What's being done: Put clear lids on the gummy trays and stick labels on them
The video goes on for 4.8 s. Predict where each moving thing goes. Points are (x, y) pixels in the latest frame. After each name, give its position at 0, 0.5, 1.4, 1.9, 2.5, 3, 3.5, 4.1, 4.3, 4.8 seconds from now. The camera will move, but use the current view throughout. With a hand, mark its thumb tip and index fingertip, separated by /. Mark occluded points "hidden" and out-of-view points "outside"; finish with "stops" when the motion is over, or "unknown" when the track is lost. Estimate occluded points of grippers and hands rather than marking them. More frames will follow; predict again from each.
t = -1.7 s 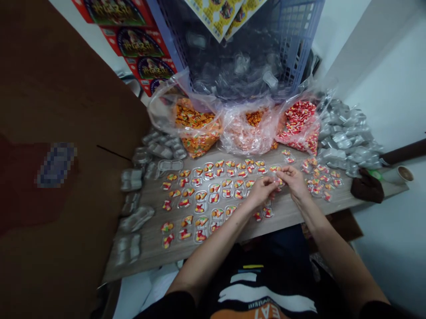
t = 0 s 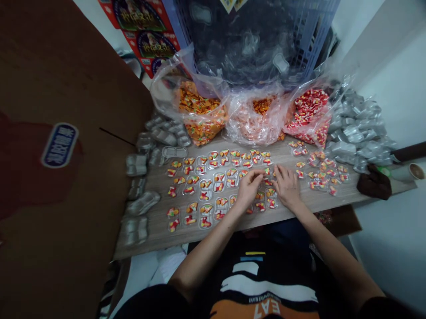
clear tray of gummies: hidden hidden hidden (279, 178) (300, 168) (300, 168) (300, 168) hidden hidden hidden
left hand: (264, 175)/(266, 173) (264, 177)/(264, 175) (261, 178)/(262, 177) (263, 182)/(267, 182) (270, 191)/(274, 177) (265, 186)/(271, 176) (260, 185)/(265, 178) (245, 173)/(249, 167) (249, 164)/(254, 158) (248, 101)/(252, 100)
right hand: (272, 180)/(273, 165) (274, 193)/(276, 173) (273, 189)/(270, 172) (280, 186)/(278, 169) (275, 194)/(275, 175) (279, 187)/(280, 171) (279, 186)/(282, 168) (281, 187)/(281, 171) (285, 177)/(280, 166) (302, 173)/(304, 164)

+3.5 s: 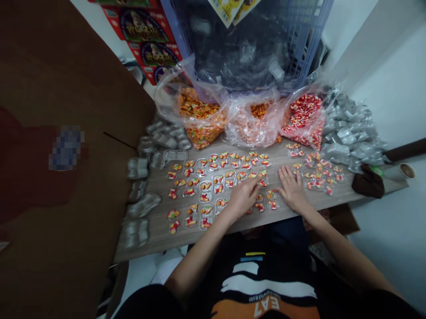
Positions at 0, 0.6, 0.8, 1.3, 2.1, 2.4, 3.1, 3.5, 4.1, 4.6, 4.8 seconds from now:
bunch of clear plastic lids: hidden hidden hidden hidden hidden hidden (243, 51) (245, 51) (239, 63) (248, 84) (247, 47)
clear plastic lid: hidden hidden hidden hidden hidden hidden hidden hidden (259, 67) (258, 86) (272, 107)
left hand: (259, 185)/(264, 178) (244, 173)/(248, 168) (248, 165)/(253, 160) (247, 105)/(250, 104) (254, 82)/(258, 82) (241, 65)/(245, 60) (240, 63)/(237, 65) (244, 61)/(241, 65) (234, 71)/(235, 72) (243, 86)/(243, 86) (239, 63)/(241, 69)
right hand: (277, 186)/(280, 168) (279, 187)/(279, 172) (283, 178)/(278, 167) (299, 174)/(301, 165) (289, 168)/(286, 161) (286, 168)/(282, 161) (258, 105)/(256, 96) (250, 62)/(256, 58) (263, 62)/(264, 63) (263, 74)/(263, 72) (271, 104)/(269, 101)

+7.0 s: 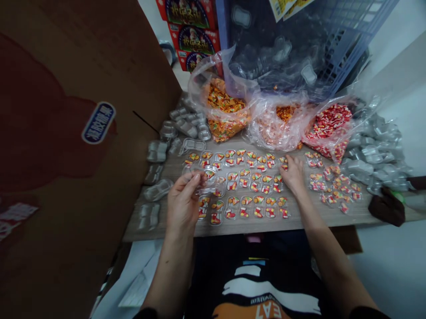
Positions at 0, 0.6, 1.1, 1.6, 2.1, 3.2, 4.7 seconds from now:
clear tray of gummies: (283, 163) (287, 161) (289, 162) (291, 163) (294, 164) (298, 166) (298, 166)
bunch of clear plastic lids: (211, 182) (213, 180) (220, 178) (223, 178) (218, 177) (266, 209) (255, 208)
clear plastic lid: (283, 163) (287, 161) (289, 162) (291, 163) (294, 164) (298, 166) (298, 166)
left hand: (202, 176)/(200, 176) (205, 174)/(204, 174) (214, 172)/(212, 172) (216, 171)/(214, 172) (212, 171)/(211, 172) (268, 194)/(267, 192) (251, 194)/(252, 193)
right hand: (282, 166)/(285, 156) (287, 175)/(287, 164) (280, 178)/(280, 162) (280, 170)/(282, 156) (289, 170)/(291, 160) (297, 202)/(299, 198) (278, 216)/(287, 197)

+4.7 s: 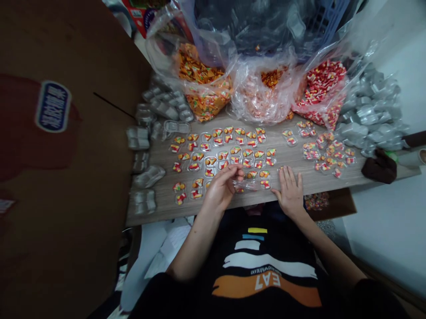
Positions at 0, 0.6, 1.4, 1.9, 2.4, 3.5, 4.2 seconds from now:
clear tray of gummies: (271, 157) (271, 157) (271, 157) (271, 157) (269, 156) (279, 155) hidden
bunch of clear plastic lids: (245, 181) (267, 176) (262, 182) (256, 179) (245, 177) (245, 173) (249, 169)
clear plastic lid: hidden hidden (273, 176) (270, 157) (268, 156) (279, 155) hidden
left hand: (239, 168)/(241, 167) (257, 163)/(259, 163) (263, 176)/(262, 174) (251, 173)/(252, 173) (238, 170)/(240, 169) (237, 169)/(238, 168) (242, 163)/(243, 162)
right hand: (273, 187)/(280, 169) (281, 180)/(278, 167) (278, 169)/(279, 169) (278, 160)/(269, 149) (274, 169)/(266, 159) (279, 166)/(275, 157) (270, 163)/(278, 145)

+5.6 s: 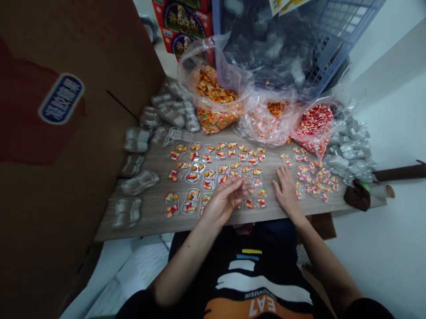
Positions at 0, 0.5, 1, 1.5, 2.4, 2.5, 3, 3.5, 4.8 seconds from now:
clear tray of gummies: (261, 154) (261, 154) (261, 154) (262, 153) (274, 170) (275, 171) (275, 171) (275, 171) (270, 170)
bunch of clear plastic lids: (249, 188) (255, 189) (264, 182) (256, 181) (257, 188) (262, 189) (260, 193) (251, 189) (248, 185)
left hand: (244, 182)/(243, 180) (248, 184)/(247, 184) (263, 177)/(259, 178) (254, 177)/(251, 177) (258, 182)/(256, 181) (263, 184)/(262, 181) (261, 184)/(258, 183) (250, 183)/(248, 181) (244, 179)/(243, 178)
right hand: (274, 181)/(276, 168) (285, 166)/(285, 154) (270, 159)/(267, 157) (262, 159)/(264, 150) (277, 171)/(274, 167) (271, 179)/(269, 174) (282, 169)/(281, 167) (282, 170)/(279, 169) (265, 181)/(269, 165)

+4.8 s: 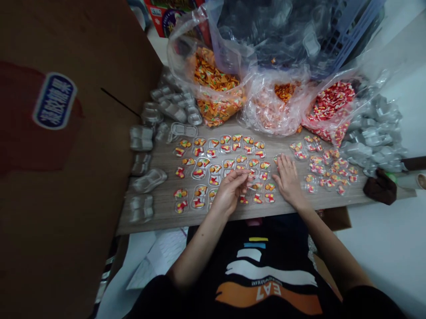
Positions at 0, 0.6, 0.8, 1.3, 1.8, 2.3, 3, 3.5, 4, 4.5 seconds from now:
clear tray of gummies: (278, 163) (276, 163) (275, 163) (274, 163) (276, 161) (287, 165) (293, 168) (298, 171) stops
bunch of clear plastic lids: (254, 182) (252, 183) (252, 183) (252, 182) (250, 182) (252, 182) (261, 188) (271, 203) (272, 194) (271, 192)
clear plastic lid: (278, 163) (276, 163) (276, 163) (274, 163) (276, 161) (287, 165) (293, 168) (298, 171) stops
left hand: (250, 175)/(249, 173) (247, 176)/(246, 174) (247, 176)/(246, 174) (248, 174)/(247, 172) (245, 175)/(245, 173) (246, 175)/(245, 172) (262, 181)/(261, 176) (274, 198)/(275, 187) (265, 204)/(269, 187) (264, 203)/(267, 187)
right hand: (273, 175)/(277, 157) (278, 171)/(272, 156) (280, 172)/(272, 157) (277, 170)/(270, 159) (273, 174)/(273, 159) (278, 178)/(284, 161) (284, 175)/(288, 160) (274, 203)/(272, 194) (277, 192)/(279, 188) (276, 190)/(276, 182)

